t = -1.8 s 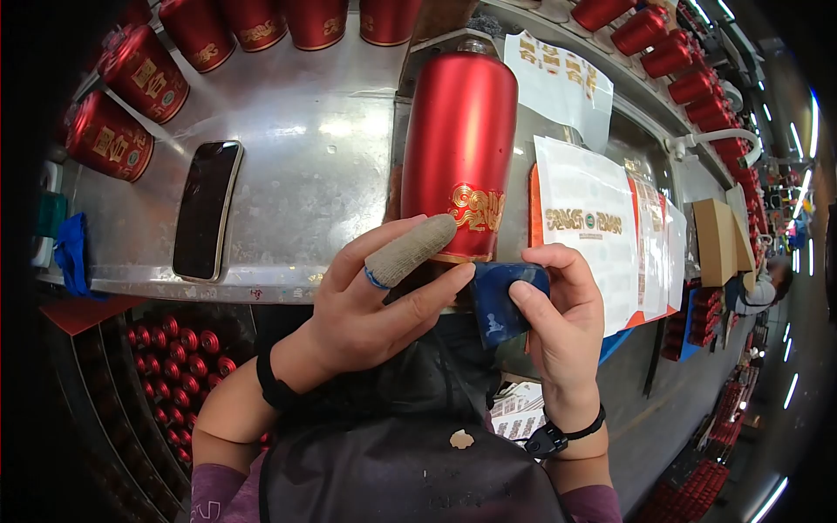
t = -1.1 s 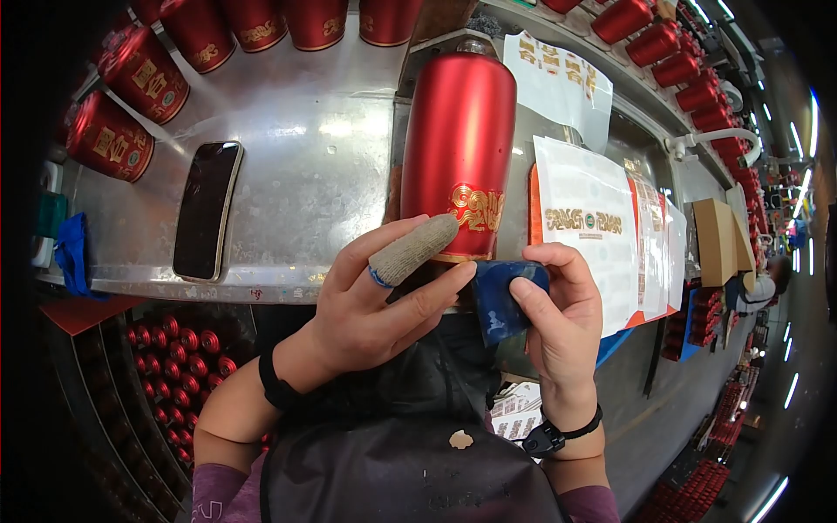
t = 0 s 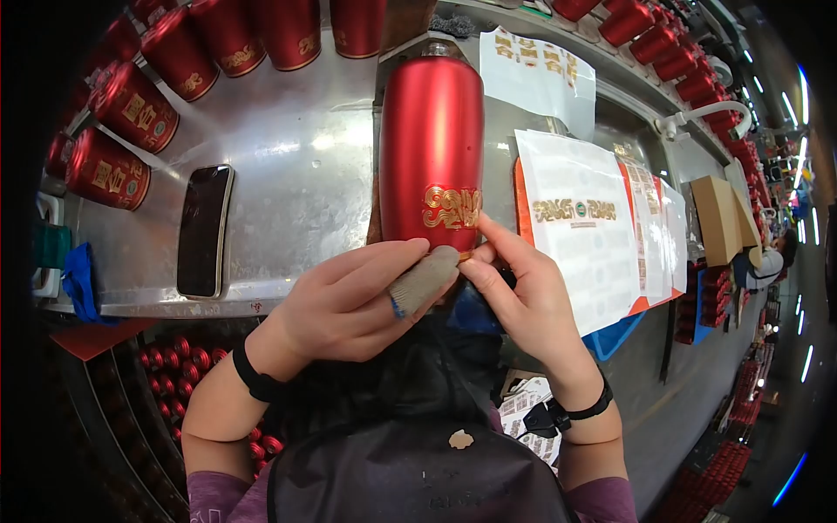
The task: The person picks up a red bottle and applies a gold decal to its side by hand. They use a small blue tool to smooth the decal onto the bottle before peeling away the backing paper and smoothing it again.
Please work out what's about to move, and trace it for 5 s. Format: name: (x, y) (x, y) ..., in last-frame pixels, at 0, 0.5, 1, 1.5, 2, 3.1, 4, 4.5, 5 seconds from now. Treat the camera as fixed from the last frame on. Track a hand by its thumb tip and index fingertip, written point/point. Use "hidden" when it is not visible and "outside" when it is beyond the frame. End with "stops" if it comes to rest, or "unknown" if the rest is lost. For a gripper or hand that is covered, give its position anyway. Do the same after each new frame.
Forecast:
red bottle: (432, 150) (432, 153) (429, 156) (427, 155) (428, 154) (449, 154) (449, 154) (453, 157) (458, 143)
small blue scraper: (473, 309) (474, 307) (476, 309) (555, 265) (500, 198) (531, 188) (522, 192) (518, 186) (500, 194)
left hand: (408, 284)/(438, 275) (393, 294)/(416, 282) (371, 297)/(380, 263) (379, 306)/(404, 290) (383, 297)/(416, 281) (388, 301)/(428, 283) (385, 298)/(428, 284) (381, 300)/(439, 287) (435, 297)/(494, 280)
right hand: (464, 269)/(476, 212) (461, 269)/(475, 214) (462, 266)/(469, 212) (525, 207)/(500, 205) (421, 127)/(439, 122) (479, 134)/(439, 119) (467, 138)/(435, 132) (473, 135)/(431, 126) (465, 149)/(440, 132)

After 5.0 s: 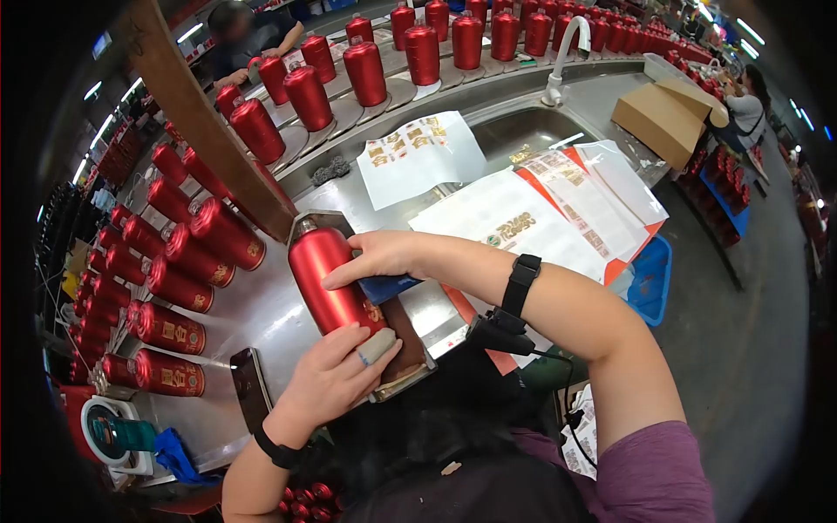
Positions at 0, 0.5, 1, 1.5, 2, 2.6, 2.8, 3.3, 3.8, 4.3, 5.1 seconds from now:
red bottle: (331, 280) (337, 288) (336, 289) (333, 289) (329, 281) (318, 289) (324, 291) (310, 295) (321, 289) stops
small blue scraper: (387, 286) (491, 253) (553, 158) (531, 145) (479, 181) (384, 270) (350, 303) (343, 296) (384, 279) (388, 303) (397, 304)
small gold decal: hidden hidden hidden (508, 154) (422, 178) (337, 268) (306, 308) (318, 290) (328, 279) stops
left hand: (374, 373)/(396, 345) (367, 386)/(386, 356) (375, 378)/(386, 359) (374, 371)/(388, 356) (390, 361)/(396, 333) (352, 373)/(329, 338) (355, 359)/(296, 297) (327, 313)/(280, 275) (308, 283)/(292, 259) (315, 269)/(310, 253) (309, 269)/(308, 253)
right hand: (326, 286)/(339, 270) (438, 220)/(441, 242) (522, 147)/(518, 141) (505, 145)/(504, 140) (435, 162)/(425, 159) (350, 253)/(336, 249) (313, 292)/(298, 281) (314, 277)/(285, 259) (331, 259)/(337, 222) (326, 282)/(341, 237) (337, 273)/(345, 241)

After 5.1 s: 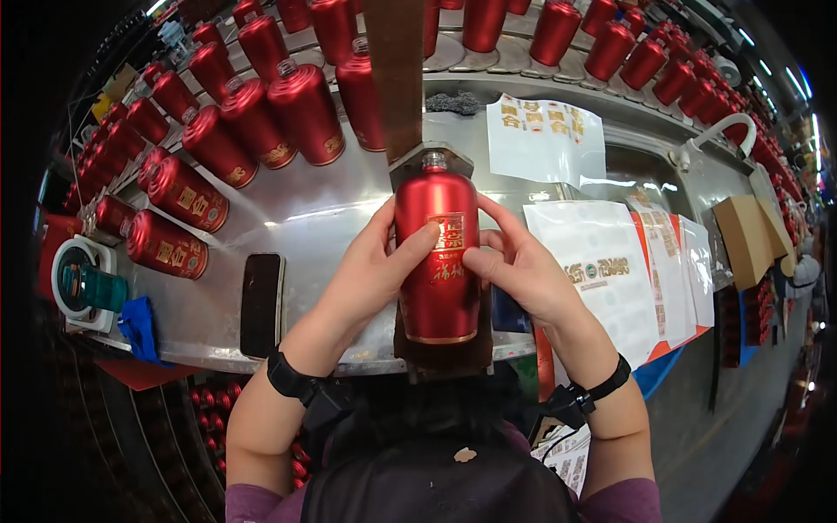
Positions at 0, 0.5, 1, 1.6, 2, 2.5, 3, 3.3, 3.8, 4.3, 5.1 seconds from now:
small blue scraper: (510, 310) (506, 299) (484, 319) (482, 317) (481, 315) (481, 312) (480, 312) (479, 309) (509, 267) (465, 133) (479, 165)
left hand: (440, 227)/(429, 196) (452, 256)/(431, 197) (450, 256)/(431, 195) (451, 253)/(430, 195) (462, 248)/(434, 191) (461, 248)/(433, 192) (443, 242)/(407, 189) (442, 244)/(408, 189) (448, 268)/(403, 197) (449, 273)/(398, 196) (376, 197)/(395, 193)
right hand: (468, 247)/(473, 203) (510, 279)/(499, 256) (477, 314)/(487, 282) (475, 320)/(484, 283) (476, 312)/(485, 281) (473, 308)/(483, 277) (472, 310)/(482, 276) (471, 309)/(481, 277) (501, 260)/(506, 228) (444, 177)/(434, 157) (462, 220)/(451, 202)

